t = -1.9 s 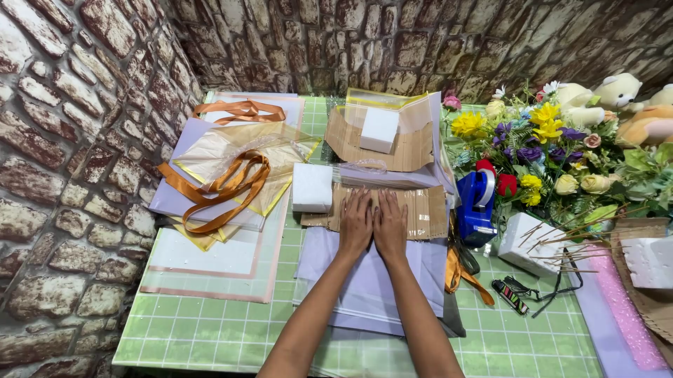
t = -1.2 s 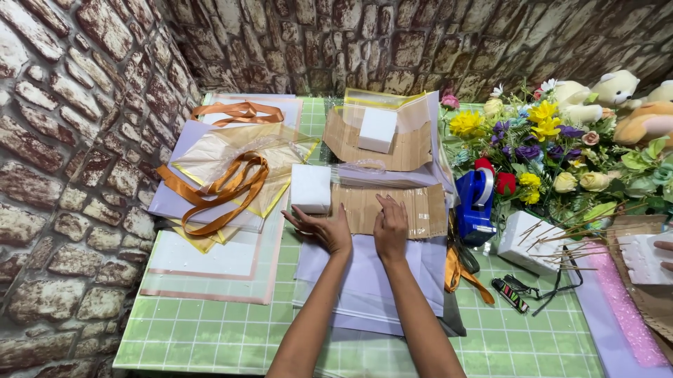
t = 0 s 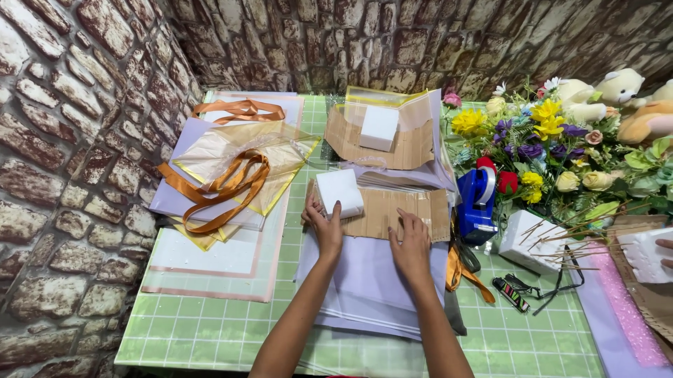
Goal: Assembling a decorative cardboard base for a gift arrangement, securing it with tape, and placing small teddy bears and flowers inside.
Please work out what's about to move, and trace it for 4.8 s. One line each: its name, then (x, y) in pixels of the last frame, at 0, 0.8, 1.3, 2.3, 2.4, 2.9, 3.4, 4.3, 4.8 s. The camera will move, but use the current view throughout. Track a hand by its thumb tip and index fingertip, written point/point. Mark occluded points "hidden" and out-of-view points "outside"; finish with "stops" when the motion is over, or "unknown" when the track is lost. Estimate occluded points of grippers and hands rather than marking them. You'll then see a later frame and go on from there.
white foam block: (340, 193) (357, 196) (377, 197) (366, 201) (369, 205) (383, 200) (369, 204) (344, 211) (369, 209)
left hand: (339, 205)/(313, 196) (347, 226)/(345, 199) (359, 230)/(353, 203) (347, 217)/(340, 204) (346, 217)/(343, 207) (340, 215)/(344, 204) (354, 222)/(354, 210) (312, 219)/(322, 205) (329, 215)/(329, 196)
right hand: (392, 231)/(397, 211) (381, 237)/(388, 218) (362, 223)/(397, 197) (381, 224)/(399, 210) (379, 221)/(404, 205) (386, 221)/(422, 209) (368, 230)/(400, 215) (377, 227)/(412, 206) (371, 233)/(413, 211)

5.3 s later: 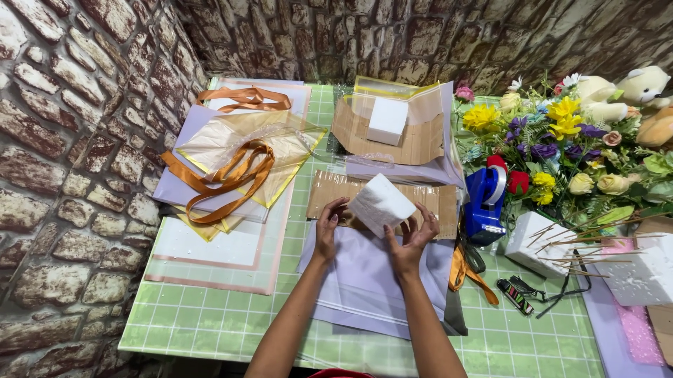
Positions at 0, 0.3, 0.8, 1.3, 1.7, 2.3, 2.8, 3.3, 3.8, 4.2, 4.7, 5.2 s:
brown cardboard strip: (382, 205) (382, 205) (382, 205) (397, 204) (401, 204) stops
left hand: (336, 215)/(345, 197) (337, 220)/(347, 203) (322, 216)/(300, 200) (343, 217)/(331, 195) (349, 222)/(344, 196) (351, 226)/(348, 197) (354, 229)/(360, 202) (367, 235)/(370, 204) (374, 234)/(371, 204) (360, 224)/(370, 205) stops
right hand: (384, 227)/(429, 214) (396, 221)/(422, 209) (387, 225)/(404, 208) (388, 221)/(398, 208) (394, 218)/(400, 206) (399, 223)/(389, 209) (399, 224)/(388, 210) (400, 223)/(389, 210) (403, 224)/(413, 207) (438, 229)/(471, 232) (420, 216)/(433, 211) (429, 226)/(417, 225)

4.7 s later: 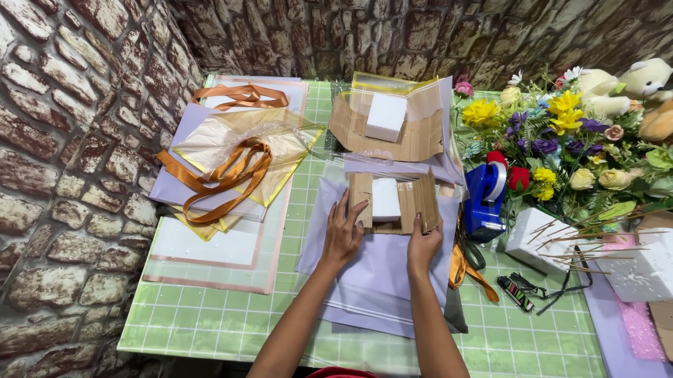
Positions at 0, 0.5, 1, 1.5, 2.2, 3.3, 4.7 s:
brown cardboard strip: (402, 204) (404, 201) (379, 200) (377, 199) (378, 197) (379, 196) (373, 201)
left hand: (360, 223)/(367, 203) (363, 225)/(368, 202) (366, 225)/(368, 201) (364, 227)/(364, 199) (357, 213)/(367, 197) (365, 202)/(363, 190) (362, 207)/(346, 187)
right hand: (419, 214)/(433, 209) (428, 223)/(416, 222) (399, 225)/(398, 199) (387, 234)/(386, 201) (383, 231)/(378, 201) (380, 229)/(374, 203) (375, 229)/(363, 183)

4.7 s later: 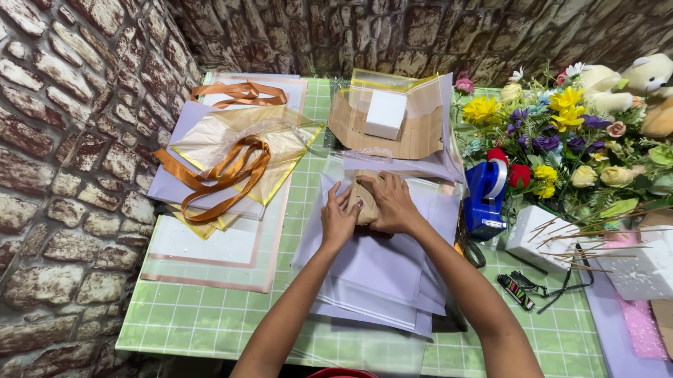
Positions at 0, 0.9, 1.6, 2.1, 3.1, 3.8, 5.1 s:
brown cardboard strip: (370, 198) (390, 189) (385, 193) (385, 196) (386, 193) (393, 196) (389, 227)
left hand: (359, 205)/(343, 184) (378, 199)/(388, 189) (377, 205)/(388, 186) (374, 208)/(382, 192) (379, 215)/(394, 199) (381, 215)/(394, 205) (380, 214)/(383, 200)
right hand: (372, 226)/(361, 180) (358, 217)/(405, 177) (385, 219)/(391, 203) (393, 221)/(401, 219) (398, 205)/(402, 214) (398, 207)/(431, 186) (387, 207)/(407, 178)

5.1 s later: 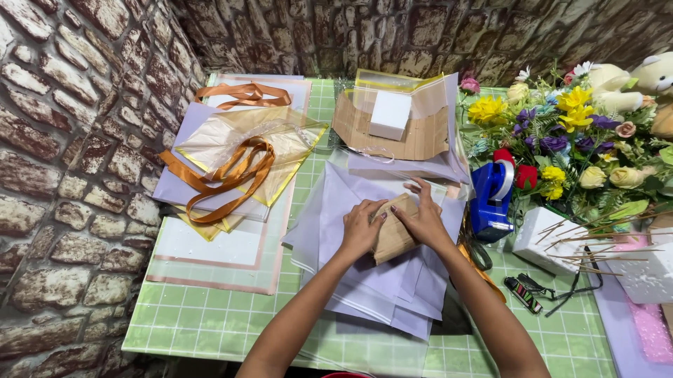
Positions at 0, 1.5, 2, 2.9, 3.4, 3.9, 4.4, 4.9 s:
brown cardboard strip: (394, 229) (397, 235) (392, 224) (383, 203) (384, 207) (388, 214) stops
left hand: (384, 216)/(387, 202) (380, 215)/(380, 216) (391, 219)/(391, 198) (378, 213)/(362, 164) (373, 208)/(340, 166) (378, 221)/(361, 174) (382, 217)/(362, 174) (379, 213)/(382, 184)
right hand: (392, 209)/(412, 180) (395, 234)/(389, 210) (398, 220)/(397, 225) (395, 230)/(394, 234) (399, 239)/(412, 205) (391, 254)/(391, 215) (393, 252)/(393, 216) (391, 248)/(394, 218)

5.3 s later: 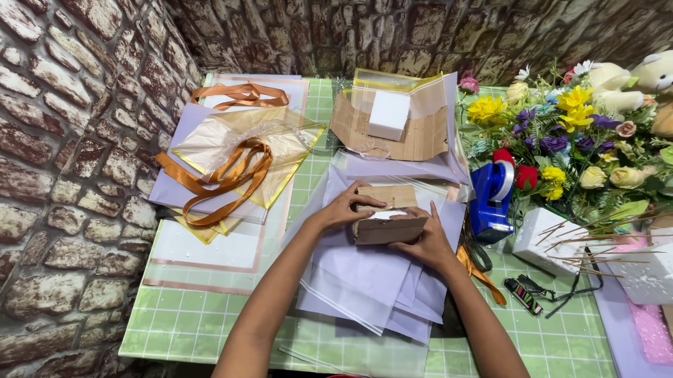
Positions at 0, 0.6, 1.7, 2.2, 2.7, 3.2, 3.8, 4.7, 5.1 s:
left hand: (374, 212)/(382, 204) (378, 210)/(378, 186) (377, 210)/(382, 189) (383, 213)/(381, 188) (383, 213)/(380, 191) (384, 211)/(380, 195) (384, 208)/(383, 183) (385, 203)/(383, 189) (387, 203)/(384, 191)
right hand: (387, 247)/(394, 219) (399, 247)/(399, 239) (398, 209)/(419, 185) (396, 209)/(402, 201) (394, 206)/(403, 211) (402, 203)/(409, 210) (401, 194)/(432, 191) (510, 214)/(511, 213) (507, 220)/(525, 205)

